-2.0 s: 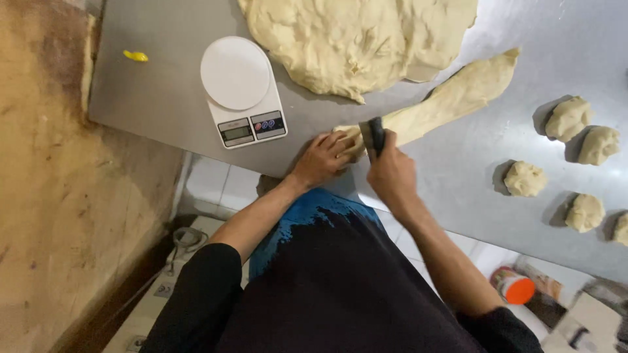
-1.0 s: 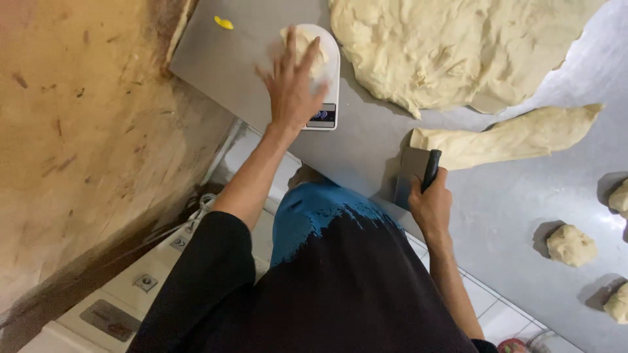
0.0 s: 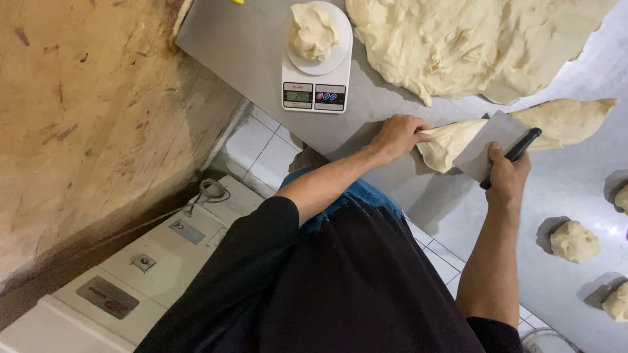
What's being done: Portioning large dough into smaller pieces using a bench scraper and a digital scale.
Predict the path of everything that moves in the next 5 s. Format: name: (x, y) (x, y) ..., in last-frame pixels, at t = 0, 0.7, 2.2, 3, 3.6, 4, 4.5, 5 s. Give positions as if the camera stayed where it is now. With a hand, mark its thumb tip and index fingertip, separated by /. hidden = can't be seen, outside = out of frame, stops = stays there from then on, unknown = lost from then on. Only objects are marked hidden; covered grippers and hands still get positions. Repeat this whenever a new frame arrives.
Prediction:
bench scraper with black handle: (496, 149) (505, 171) (407, 147) (475, 178) (443, 145) (436, 159) (439, 175) (441, 173)
round dough portion: (313, 32) (288, 6) (329, 28) stops
small dough scrap: hidden hidden (411, 129) (416, 127) (414, 131) (398, 138) (390, 129) (390, 129)
left hand: (429, 138)/(428, 130) (284, 3)/outside (334, 49)/(333, 27) (417, 137)/(419, 121) (396, 151)/(408, 132) (398, 149)/(397, 132) (400, 77)/(400, 56) outside
right hand: (493, 143)/(501, 137) (499, 167)/(517, 164) (413, 165)/(418, 151) (470, 178)/(483, 183) (441, 158)/(455, 148) (446, 179)/(447, 164) (451, 199)/(453, 184) (452, 196)/(455, 183)

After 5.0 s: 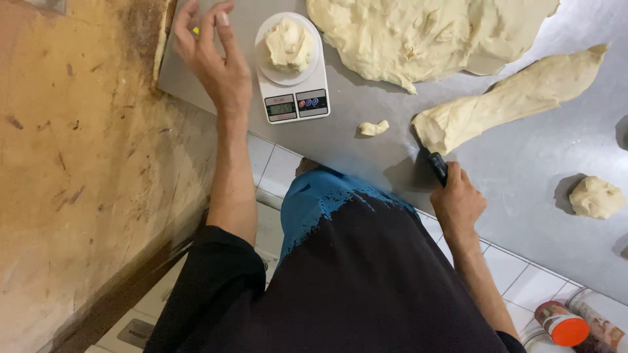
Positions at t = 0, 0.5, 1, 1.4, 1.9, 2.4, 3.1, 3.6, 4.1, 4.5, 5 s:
bench scraper with black handle: (432, 162) (433, 162) (433, 164) (407, 134) (401, 149) (400, 161) (402, 164) (403, 170) (488, 218) (529, 255) (559, 216)
round dough portion: (289, 45) (289, 45) (289, 45) (289, 45) (289, 45) (289, 45) (289, 45) (292, 55) (343, 89) outside hidden
small dough scrap: (373, 127) (373, 127) (373, 127) (386, 128) (371, 138) (359, 140) (359, 140) (359, 140) (359, 140) (365, 141) (373, 141)
left hand: (224, 22)/(234, 9) (237, 25)/(245, 13) (309, 41)/(308, 34) (389, 132)/(388, 127) (374, 144)/(372, 134) (386, 112)/(380, 106) outside (309, 69)/(295, 42) (332, 81)/(346, 65) outside (404, 171)/(403, 152)
right hand: (448, 182)/(448, 170) (449, 180)/(449, 171) (445, 182)/(446, 168) (406, 146)/(422, 142) (413, 170)/(418, 153) (416, 179)/(418, 170) (412, 178)/(419, 169) (412, 184)/(418, 176) (480, 226)/(491, 222) (522, 258)/(527, 263) (559, 216)/(569, 217)

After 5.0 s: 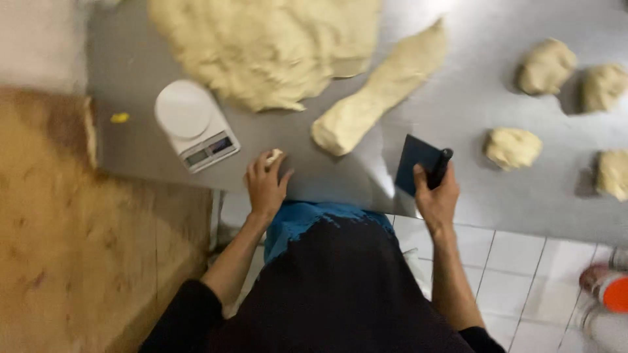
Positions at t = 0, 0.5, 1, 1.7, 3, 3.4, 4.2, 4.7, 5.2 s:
bench scraper with black handle: (421, 166) (410, 175) (395, 92) (309, 151) (319, 172) (366, 135) (299, 150) (286, 148) (298, 159)
long dough strip: (381, 90) (387, 90) (367, 89) (354, 104) (339, 106) (357, 90) (332, 96) (337, 99) (337, 99)
round dough portion: hidden hidden hidden (293, 158) (183, 114) (178, 111) stops
left hand: (291, 173)/(283, 157) (337, 160)/(337, 135) (330, 132)/(346, 113) (296, 171)/(291, 153) (207, 136)/(170, 108) (342, 146)/(334, 138) (282, 148)/(278, 142) (268, 154)/(269, 150) (133, 113)/(120, 99)
right hand: (418, 165)/(431, 163) (406, 179)/(418, 176) (393, 87)/(400, 89) (308, 154)/(321, 140) (311, 167)/(328, 164) (361, 127)/(373, 123) (297, 155)/(309, 140) (285, 152)/(296, 141) (294, 160)/(306, 151)

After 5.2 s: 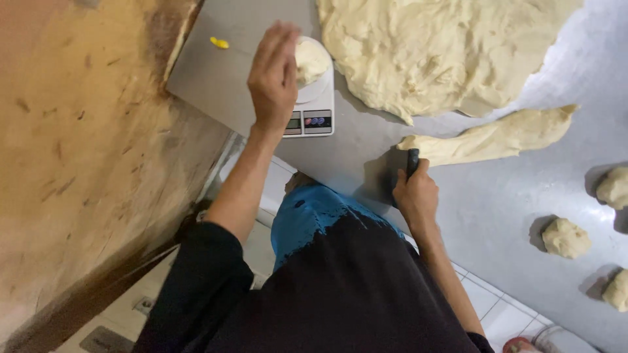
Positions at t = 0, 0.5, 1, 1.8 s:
bench scraper with black handle: (404, 172) (469, 186) (397, 153) (408, 175)
long dough strip: (489, 138) (501, 133) (493, 137) (493, 137)
left hand: (285, 47)/(284, 24) (416, 175)/(417, 156) (377, 173)/(382, 166) (322, 78)/(312, 40)
right hand: (400, 171)/(417, 167) (470, 179)/(485, 179) (401, 170)/(409, 159) (406, 173)/(423, 168)

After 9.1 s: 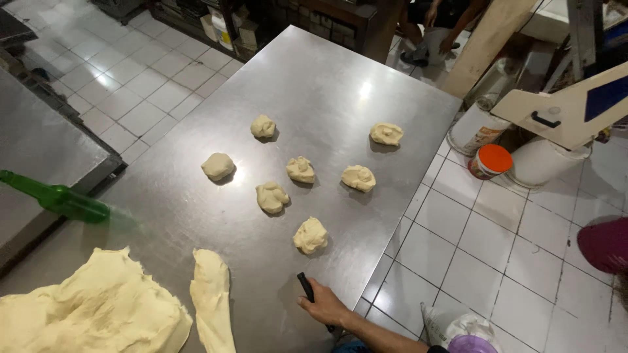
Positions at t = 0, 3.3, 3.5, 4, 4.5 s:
bench scraper with black handle: (305, 287) (249, 330) outside (242, 345) (242, 342)
long dough strip: (212, 302) (222, 311) (230, 290) (199, 311) outside
right hand: (299, 298)/(304, 282) (256, 340)/(251, 319) outside/(237, 344) outside/(249, 336) (245, 351)/(242, 334)

